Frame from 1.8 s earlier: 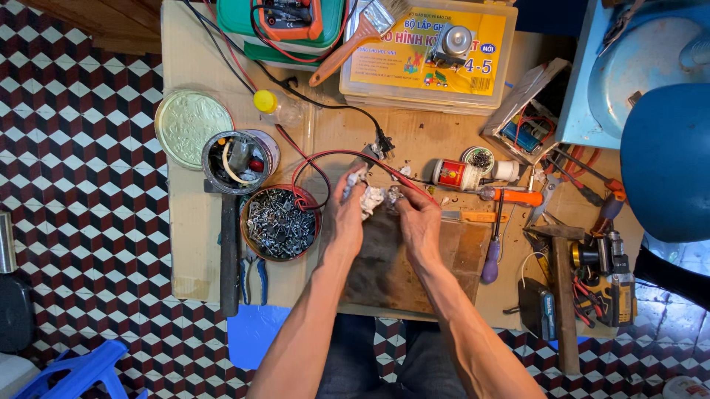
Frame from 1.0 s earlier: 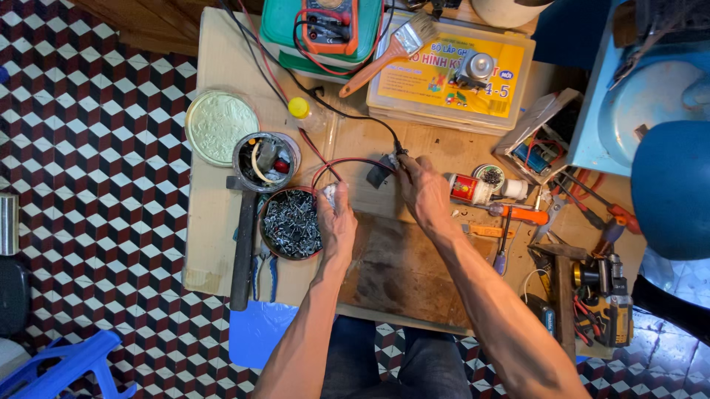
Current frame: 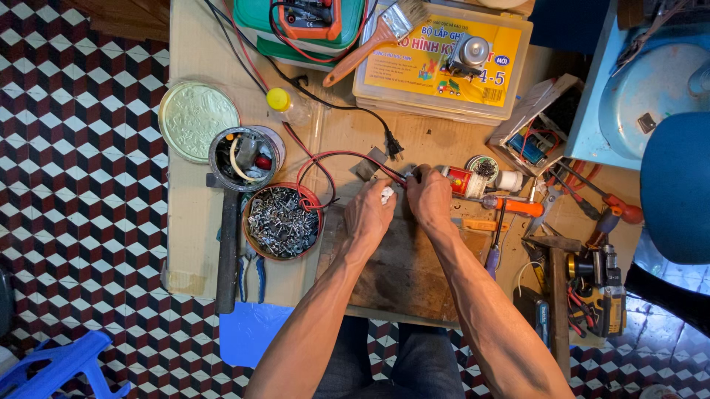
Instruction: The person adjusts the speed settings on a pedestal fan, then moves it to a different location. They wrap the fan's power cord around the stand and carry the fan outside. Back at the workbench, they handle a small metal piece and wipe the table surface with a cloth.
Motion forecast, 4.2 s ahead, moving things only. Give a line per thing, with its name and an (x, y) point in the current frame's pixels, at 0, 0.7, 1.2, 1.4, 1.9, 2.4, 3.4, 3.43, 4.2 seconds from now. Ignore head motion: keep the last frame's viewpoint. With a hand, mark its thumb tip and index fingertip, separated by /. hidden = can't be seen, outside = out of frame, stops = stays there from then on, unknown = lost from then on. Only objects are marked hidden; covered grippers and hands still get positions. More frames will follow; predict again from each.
crumpled white tissue: (386, 195) (382, 196) (361, 212) (356, 215) (391, 223) (433, 201) (417, 238) (415, 239) (360, 244)
left hand: (394, 193)/(387, 178) (392, 182)/(399, 189) (375, 199)/(375, 208) (366, 197)/(368, 211) (406, 223)/(398, 219) (440, 204)/(431, 193) (434, 235)/(435, 234) (432, 234)/(433, 234) (356, 225)/(357, 235)
right hand: (408, 175)/(417, 172) (400, 206)/(401, 201) (439, 134)/(443, 113) (441, 133)/(445, 125) (468, 224)/(468, 227) (452, 209)/(460, 211) (444, 234)/(443, 233) (443, 234)/(442, 232) (425, 190)/(429, 179)

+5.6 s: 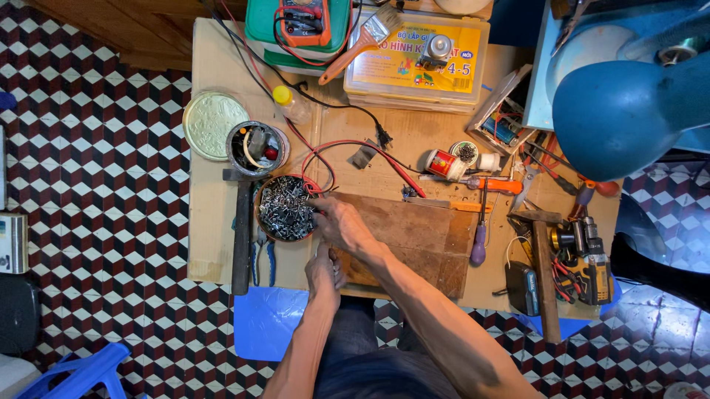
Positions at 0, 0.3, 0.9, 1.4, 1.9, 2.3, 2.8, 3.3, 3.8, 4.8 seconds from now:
crumpled white tissue: (334, 260) (367, 258) (462, 251) outside hidden hidden hidden outside outside outside
left hand: (324, 240)/(328, 261) (347, 222)/(355, 229) (453, 204)/(467, 222) (611, 396)/outside outside outside outside outside outside outside
right hand: (317, 216)/(314, 202) (397, 233)/(394, 224) (467, 295)/(496, 272) outside outside outside outside outside outside outside

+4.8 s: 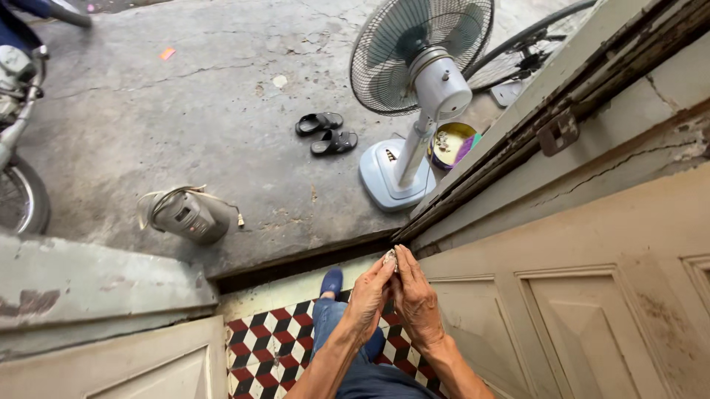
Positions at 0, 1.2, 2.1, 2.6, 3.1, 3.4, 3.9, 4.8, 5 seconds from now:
left hand: (388, 264)/(400, 254) (433, 277)/(436, 290) outside outside outside outside outside outside outside
right hand: (393, 275)/(398, 246) (433, 287)/(459, 290) outside outside outside outside outside outside outside

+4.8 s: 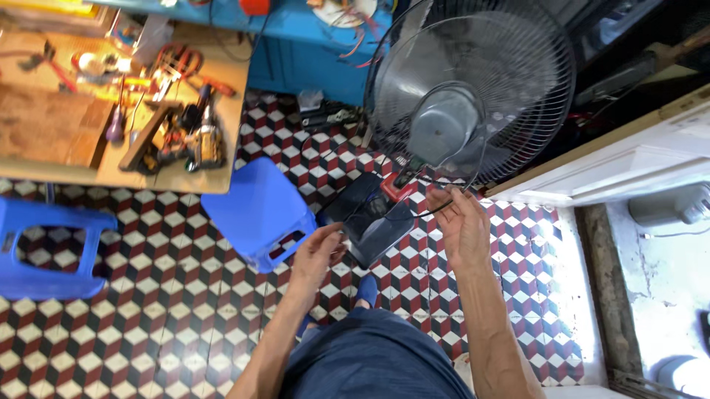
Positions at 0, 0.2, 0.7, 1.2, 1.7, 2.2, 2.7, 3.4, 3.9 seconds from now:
black fan power cord: (419, 215) (435, 213) (458, 220) (450, 185) (429, 190) (397, 179) stops
left hand: (334, 237)/(341, 228) (372, 224)/(379, 216) (386, 209)/(391, 202) (423, 197)/(406, 172) (407, 194)/(400, 186) (299, 275)/(298, 271) (267, 292)/(267, 287) (248, 323)/(254, 318) (245, 317)/(251, 312)
right hand: (456, 192)/(448, 190) (475, 185)/(467, 181) (489, 196)/(481, 190) (464, 198)/(452, 190) (450, 205)/(441, 198) (399, 186)/(403, 172) (373, 237)/(381, 226) (346, 281)/(345, 275) (384, 231)/(386, 227)

